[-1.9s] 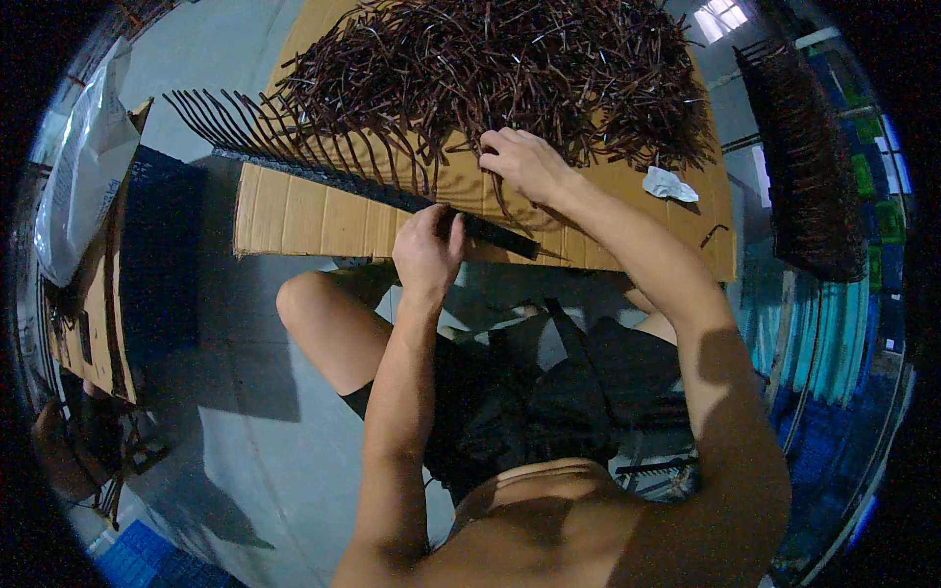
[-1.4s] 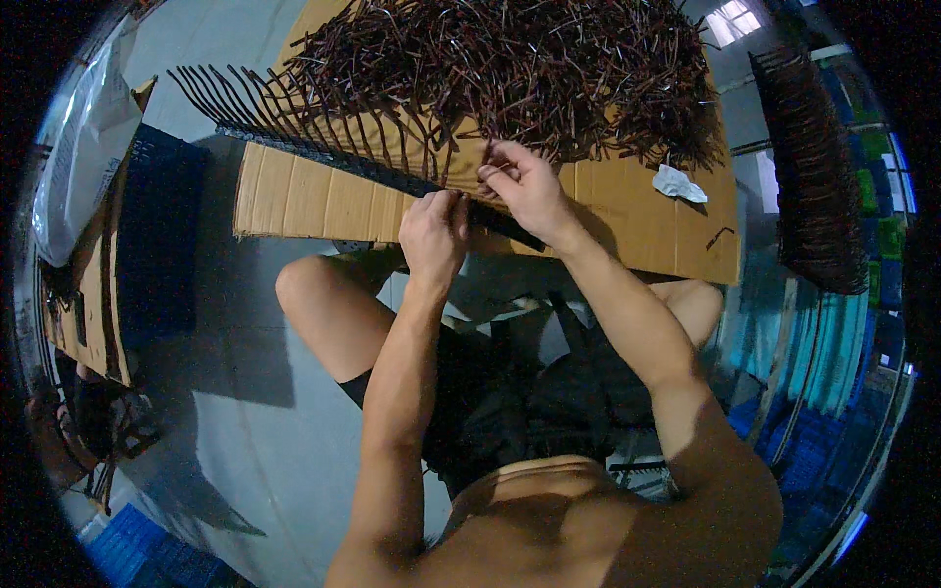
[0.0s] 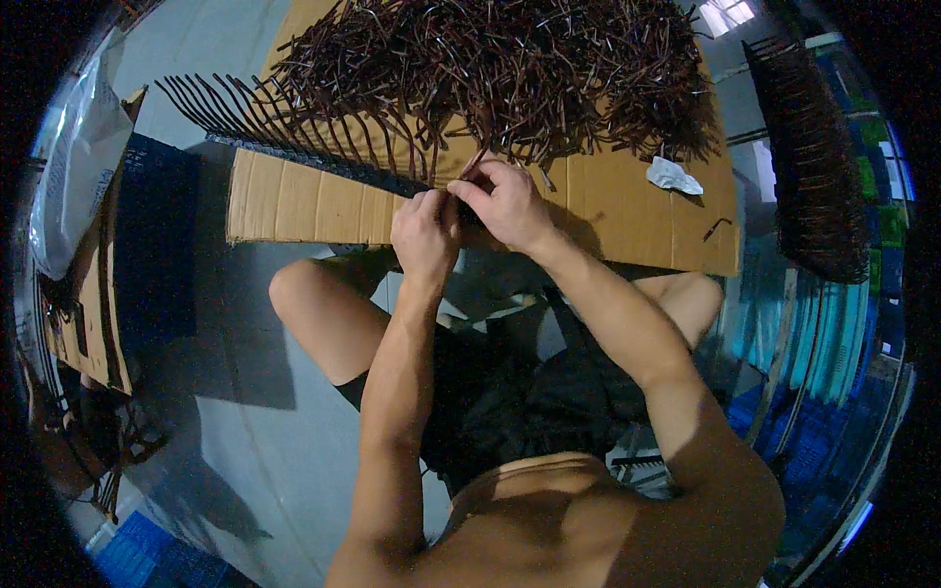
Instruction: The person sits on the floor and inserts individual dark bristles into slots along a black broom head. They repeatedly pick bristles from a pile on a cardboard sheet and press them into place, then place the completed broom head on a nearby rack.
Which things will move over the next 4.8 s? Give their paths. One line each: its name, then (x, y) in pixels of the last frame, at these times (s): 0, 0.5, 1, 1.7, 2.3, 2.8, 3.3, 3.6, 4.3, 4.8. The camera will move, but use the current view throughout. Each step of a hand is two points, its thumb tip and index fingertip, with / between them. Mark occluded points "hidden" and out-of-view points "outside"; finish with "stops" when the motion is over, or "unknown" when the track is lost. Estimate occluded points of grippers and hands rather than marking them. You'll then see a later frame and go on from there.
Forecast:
black slotted broom head strip: (359, 175) (360, 174) (365, 174) (358, 171) (350, 170) (349, 173) (342, 166) (337, 165) (326, 168) (326, 162)
curved dark brown bristle: (473, 165) (478, 164) (479, 167) (434, 160) (421, 153) hidden hidden hidden hidden hidden
curved dark brown bristle: hidden hidden hidden (525, 155) (478, 169) (444, 162) (437, 157) (436, 157) hidden hidden
curved dark brown bristle: hidden hidden hidden hidden hidden hidden (485, 159) (471, 165) (433, 160) (439, 154)
curved dark brown bristle: hidden hidden hidden hidden hidden hidden hidden hidden (476, 126) (489, 169)
right hand: (457, 185)/(463, 179) (459, 181)/(465, 181) (454, 186)/(455, 182) (518, 175)/(527, 155) (467, 181)/(468, 178) (472, 169)/(468, 155) (473, 176)/(474, 171) (460, 179)/(460, 173) (474, 131)/(486, 129) (492, 178)/(487, 180)

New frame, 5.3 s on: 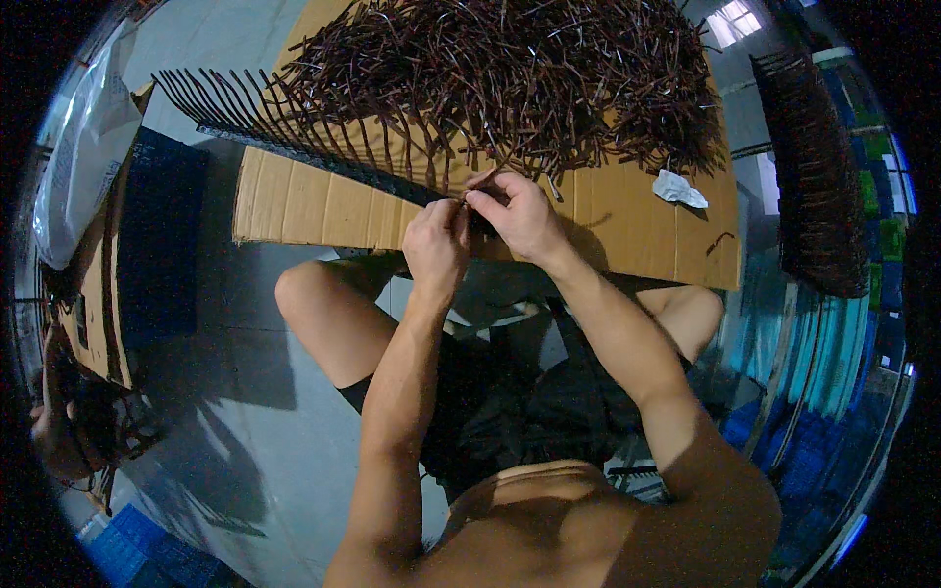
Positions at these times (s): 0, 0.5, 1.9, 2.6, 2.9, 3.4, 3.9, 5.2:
black slotted broom head strip: (338, 166) (336, 163) (334, 162) (319, 156) (312, 159) (321, 159) (315, 156) (783, 311)
curved dark brown bristle: (482, 178) (452, 168) hidden hidden hidden hidden hidden hidden
curved dark brown bristle: hidden hidden (483, 174) (440, 163) (443, 164) hidden hidden hidden
curved dark brown bristle: hidden hidden hidden hidden (483, 151) (484, 174) (465, 176) hidden
left hand: (464, 211)/(457, 205) (449, 203)/(438, 209) (458, 205)/(452, 208) (438, 199)/(429, 206) (461, 208)/(451, 205) (458, 208)/(450, 207) (460, 209)/(452, 203) (738, 292)/(726, 248)
right hand: (471, 196)/(471, 188) (491, 156)/(487, 147) (470, 185)/(470, 179) (497, 153)/(477, 140) (495, 154)/(488, 145) (469, 183)/(468, 178) (469, 209)/(467, 192) (799, 325)/(792, 318)

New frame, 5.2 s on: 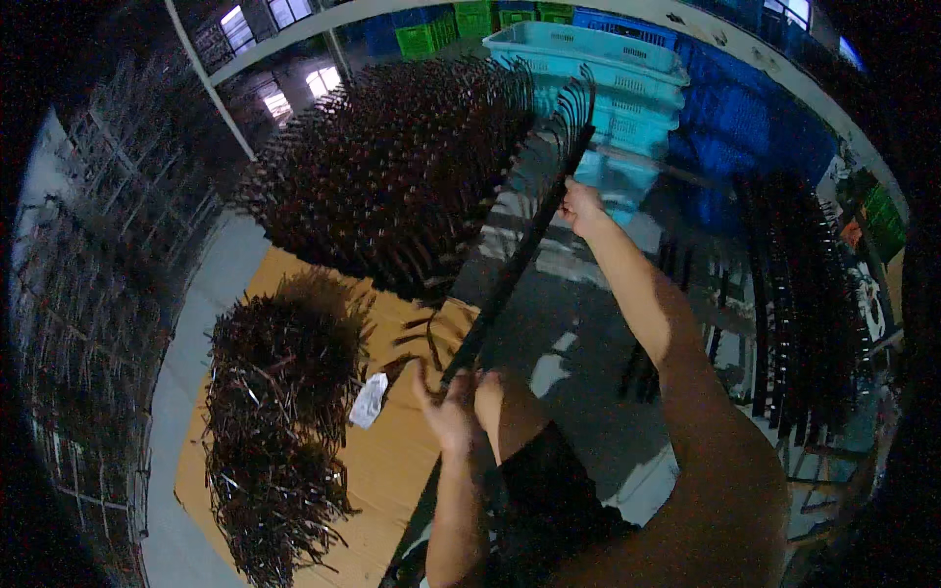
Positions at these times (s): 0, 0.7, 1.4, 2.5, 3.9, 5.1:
black slotted broom head strip: (515, 268) (502, 201) (502, 201) hidden hidden hidden
black slotted broom head strip: hidden hidden (723, 304) (381, 527) (367, 532) (361, 539)
curved dark brown bristle: hidden hidden hidden hidden (325, 502) (310, 579)
left hand: (463, 371)/(427, 359) (428, 379)/(435, 371) (412, 505)/(425, 492) outside (339, 586)/(340, 587) (339, 580)/(338, 584)
right hand: (567, 177)/(558, 190) (590, 187)/(593, 185) (724, 225)/(743, 191) (360, 535)/(348, 539) (327, 510)/(329, 500) (315, 577)/(316, 574)

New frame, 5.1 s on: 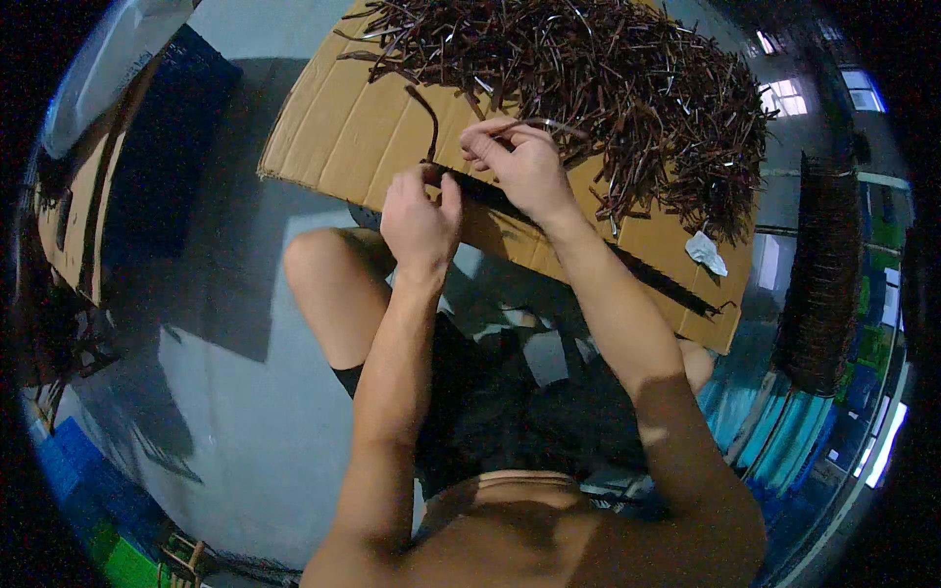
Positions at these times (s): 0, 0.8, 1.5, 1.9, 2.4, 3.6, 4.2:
black slotted broom head strip: (576, 238) (578, 236) (578, 237) (558, 225) (534, 214) (538, 213) (532, 220)
curved dark brown bristle: (431, 118) (424, 116) (423, 122) (421, 115) (401, 112) (408, 106) (382, 102)
curved dark brown bristle: (529, 123) (486, 131) (480, 126) (454, 122) (434, 116) (439, 109) (412, 106)
curved dark brown bristle: hidden hidden hidden hidden (511, 88) (462, 119) (434, 113)
left hand: (446, 173)/(434, 170) (449, 173)/(440, 171) (448, 176)/(440, 172) (435, 166)/(428, 165) (443, 166)/(432, 164) (467, 171)/(457, 163) (447, 170)/(440, 165)
right hand: (466, 140)/(465, 138) (458, 153)/(455, 145) (449, 161)/(450, 153) (484, 120)/(470, 105) (508, 94)/(503, 83) (487, 106)/(488, 100) (514, 138)/(522, 123)

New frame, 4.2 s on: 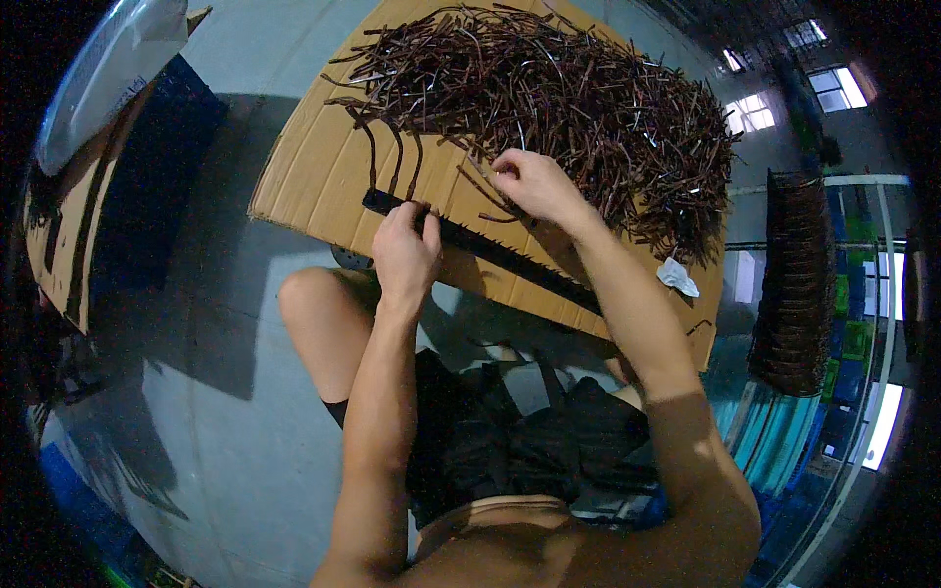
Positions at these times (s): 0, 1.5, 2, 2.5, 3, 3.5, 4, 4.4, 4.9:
black slotted broom head strip: (512, 260) (547, 283) (544, 284) (550, 285) (519, 269) (507, 266) (516, 273) (504, 260) (503, 263)
curved dark brown bristle: (370, 147) (396, 152) (386, 152) (394, 152) (356, 138) (348, 135) (340, 136) (323, 132) (324, 131)
curved dark brown bristle: (398, 151) (422, 161) (413, 160) (418, 160) (380, 147) (372, 143) (363, 144) (343, 138) (344, 137)
curved dark brown bristle: (419, 159) (442, 169) (432, 169) (441, 168) (401, 154) (394, 151) (387, 151) (364, 145) (363, 143)
curved dark brown bristle: (490, 171) (479, 191) (459, 179) (463, 178) (423, 163) (416, 161) (407, 161) (382, 153) (385, 152)
curved dark brown bristle: hidden hidden hidden (492, 199) (444, 172) (436, 169) (428, 171) (400, 162) (404, 161)
curved dark brown bristle: hidden hidden hidden (473, 176) (467, 172) (469, 192) (478, 189) (428, 171) (430, 171)
left hand: (431, 214)/(424, 209) (450, 220)/(441, 217) (447, 220)/(437, 219) (464, 231)/(458, 227) (435, 221)/(426, 223) (447, 223)/(439, 222) (444, 224)/(437, 223) (430, 215)/(422, 218) (447, 224)/(437, 216)
right hand: (493, 181)/(500, 167) (467, 208)/(468, 197) (457, 212)/(463, 203) (475, 214)/(476, 208) (469, 184)/(467, 176) (466, 193)/(479, 172) (464, 203)/(465, 195) (522, 167)/(521, 158) (529, 174)/(547, 170)

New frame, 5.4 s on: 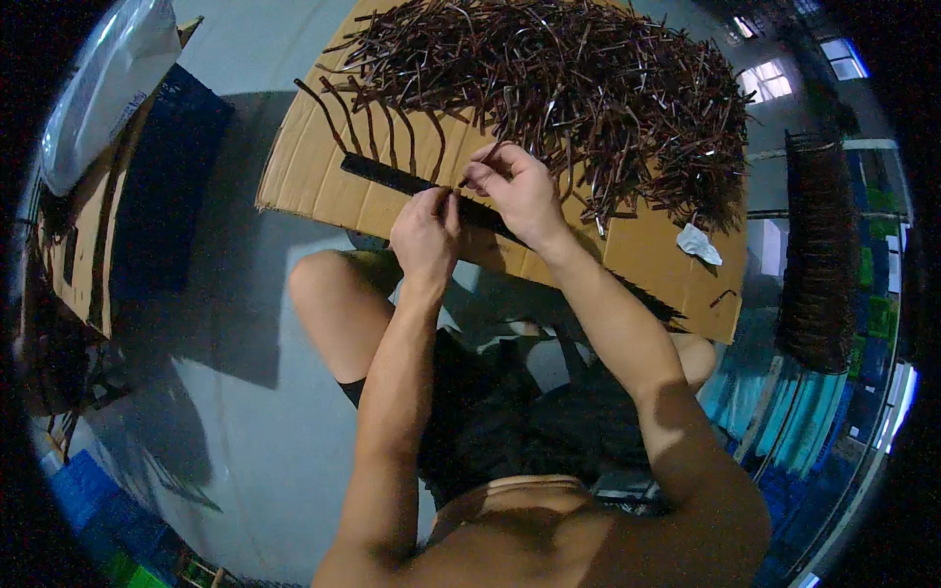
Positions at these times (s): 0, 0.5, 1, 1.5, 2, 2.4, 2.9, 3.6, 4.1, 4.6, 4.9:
black slotted broom head strip: (509, 231) (517, 240) (504, 227) (498, 226) (512, 233) (503, 223) (495, 219) (498, 226) (504, 227) (493, 218) (493, 220)
curved dark brown bristle: (325, 113) (316, 120) (306, 112) (306, 113) (308, 111) (293, 100) (291, 102) (293, 104) (291, 105) (291, 94) (291, 95)
curved dark brown bristle: (348, 118) (337, 122) (326, 113) (324, 114) (326, 112) (312, 103) (311, 103) (309, 105) (310, 108) (308, 95) (308, 96)
curved dark brown bristle: (370, 122) (360, 127) (347, 118) (346, 118) (347, 117) (331, 106) (330, 108) (329, 110) (328, 108) (328, 99) (327, 100)
curved dark brown bristle: (391, 129) (380, 133) (368, 124) (367, 125) (367, 123) (349, 113) (350, 113) (348, 116) (346, 113) stops
curved dark brown bristle: (412, 135) (400, 141) (387, 132) (389, 133) (386, 131) (367, 120) stops
curved dark brown bristle: (441, 144) (430, 151) (415, 138) (416, 141) (412, 140) (392, 126) (394, 128) (391, 131) (389, 130) stops
curved dark brown bristle: (479, 162) (445, 156) (436, 146) (439, 149) (431, 146) (411, 133) stops
curved dark brown bristle: hidden hidden (539, 151) (483, 159) (456, 150) (434, 142) stops
curved dark brown bristle: hidden hidden hidden hidden hidden (563, 143) (492, 161) (481, 148) (476, 147) (455, 143) (454, 145)
right hand: (474, 165)/(473, 163) (450, 188)/(451, 178) (543, 151)/(539, 141) (469, 176)/(473, 171) (453, 185)/(460, 174) (574, 154)/(560, 144) (491, 166)/(489, 160) (467, 176)/(469, 168) (461, 179)/(465, 170) (562, 164)/(556, 148) (561, 175)/(554, 162)

